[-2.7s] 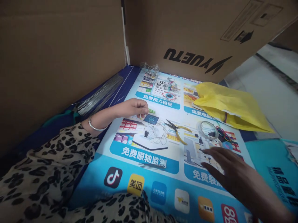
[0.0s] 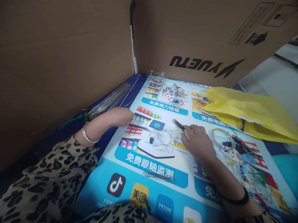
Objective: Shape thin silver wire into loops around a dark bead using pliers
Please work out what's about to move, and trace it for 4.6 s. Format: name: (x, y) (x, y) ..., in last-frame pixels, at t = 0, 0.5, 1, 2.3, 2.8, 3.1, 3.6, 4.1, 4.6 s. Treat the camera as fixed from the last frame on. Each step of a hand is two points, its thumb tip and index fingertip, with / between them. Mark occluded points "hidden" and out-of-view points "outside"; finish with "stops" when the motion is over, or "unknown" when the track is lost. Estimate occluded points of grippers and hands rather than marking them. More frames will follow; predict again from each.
yellow-handled needle-nose pliers: (184, 130) (187, 131) (183, 128) (186, 135) (187, 137) (186, 138) (182, 138) stops
left hand: (129, 120)/(127, 123) (133, 118)/(132, 120) (154, 114)/(155, 114) (163, 121)/(160, 123) (164, 130)/(163, 129) (165, 129)/(164, 131) (168, 129)/(167, 133) stops
right hand: (183, 133)/(184, 126) (186, 135)/(188, 133) (182, 131)/(181, 130) (182, 136)/(183, 135) (185, 139)/(186, 139) (184, 140)/(186, 141) (182, 140)/(184, 142) (183, 139)/(185, 139) (186, 138)/(184, 136)

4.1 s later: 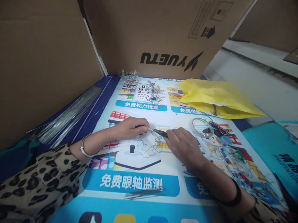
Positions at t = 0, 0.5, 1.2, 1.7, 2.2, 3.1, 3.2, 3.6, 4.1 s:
yellow-handled needle-nose pliers: (166, 134) (164, 134) (164, 135) (165, 134) (161, 138) (167, 138) stops
left hand: (148, 129)/(147, 133) (148, 130)/(147, 134) (148, 129)/(147, 133) (148, 130)/(146, 134) (145, 133)/(142, 137) (150, 131)/(149, 134) (150, 131)/(150, 134) (150, 133)/(149, 135) (151, 134)/(150, 131)

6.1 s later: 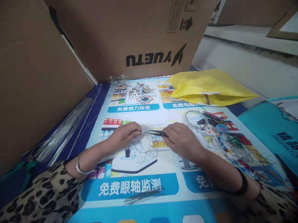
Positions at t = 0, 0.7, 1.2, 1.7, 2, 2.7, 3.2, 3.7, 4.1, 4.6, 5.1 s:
yellow-handled needle-nose pliers: (163, 134) (157, 138) (157, 139) (156, 140) (157, 140) (156, 141) (155, 141) (155, 142) stops
looped silver wire piece: (143, 147) (144, 151) stops
left hand: (139, 132)/(141, 135) (140, 136)/(143, 139) (139, 135)/(142, 140) (139, 136)/(142, 142) (140, 137)/(141, 140) (140, 136)/(141, 139) (139, 135)/(139, 138) (139, 134)/(140, 139) (139, 135)/(139, 140) (141, 137)/(139, 141) (140, 138)/(139, 142)
right hand: (164, 136)/(163, 134) (161, 139)/(159, 139) (161, 139)/(161, 142) (159, 141)/(160, 142) (160, 141)/(158, 140) (159, 142)/(158, 139) (158, 143)/(157, 141) (159, 143)/(157, 143) (163, 147)/(157, 142) (163, 147)/(159, 146) (161, 146)/(159, 148)

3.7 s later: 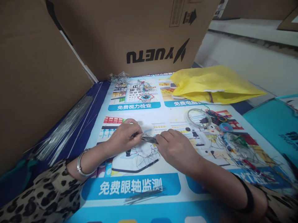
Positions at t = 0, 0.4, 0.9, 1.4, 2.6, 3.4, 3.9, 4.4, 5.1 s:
yellow-handled needle-nose pliers: (156, 141) (155, 142) (156, 142) (157, 143) (166, 144) (160, 141) stops
left hand: (140, 133)/(141, 138) (140, 134)/(140, 139) (141, 136)/(140, 140) (141, 137)/(140, 141) (142, 136)/(144, 138) (141, 137)/(143, 138) (142, 139)/(145, 141) (143, 140)/(147, 141) (143, 136)/(144, 139)
right hand: (160, 143)/(158, 142) (164, 146)/(159, 141) (164, 146)/(160, 145) (162, 146)/(161, 147) (167, 146)/(168, 146) (165, 141)/(166, 145) stops

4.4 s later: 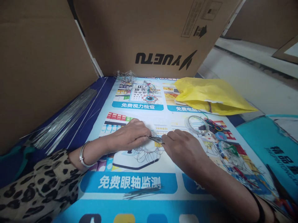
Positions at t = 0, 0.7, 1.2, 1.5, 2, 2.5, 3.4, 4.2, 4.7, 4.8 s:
left hand: (147, 139)/(150, 140) (147, 135)/(147, 138) (143, 133)/(145, 137) (145, 134)/(143, 138) (143, 134)/(142, 138) (145, 135)/(144, 140) stops

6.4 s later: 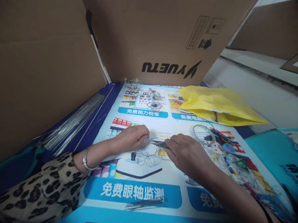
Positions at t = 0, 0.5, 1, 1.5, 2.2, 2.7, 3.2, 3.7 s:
left hand: (145, 136)/(147, 139) (145, 138)/(146, 141) (145, 137)/(146, 141) (146, 138)/(146, 142) (144, 139)/(145, 144) (143, 140)/(145, 145) (143, 137)/(144, 141) (144, 139)/(146, 143)
right hand: (168, 147)/(168, 149) (168, 146)/(166, 148) (164, 146)/(165, 147) (163, 148)/(163, 147) (164, 147)/(160, 145) (163, 148)/(160, 147) (165, 144)/(163, 143) (163, 147)/(162, 147)

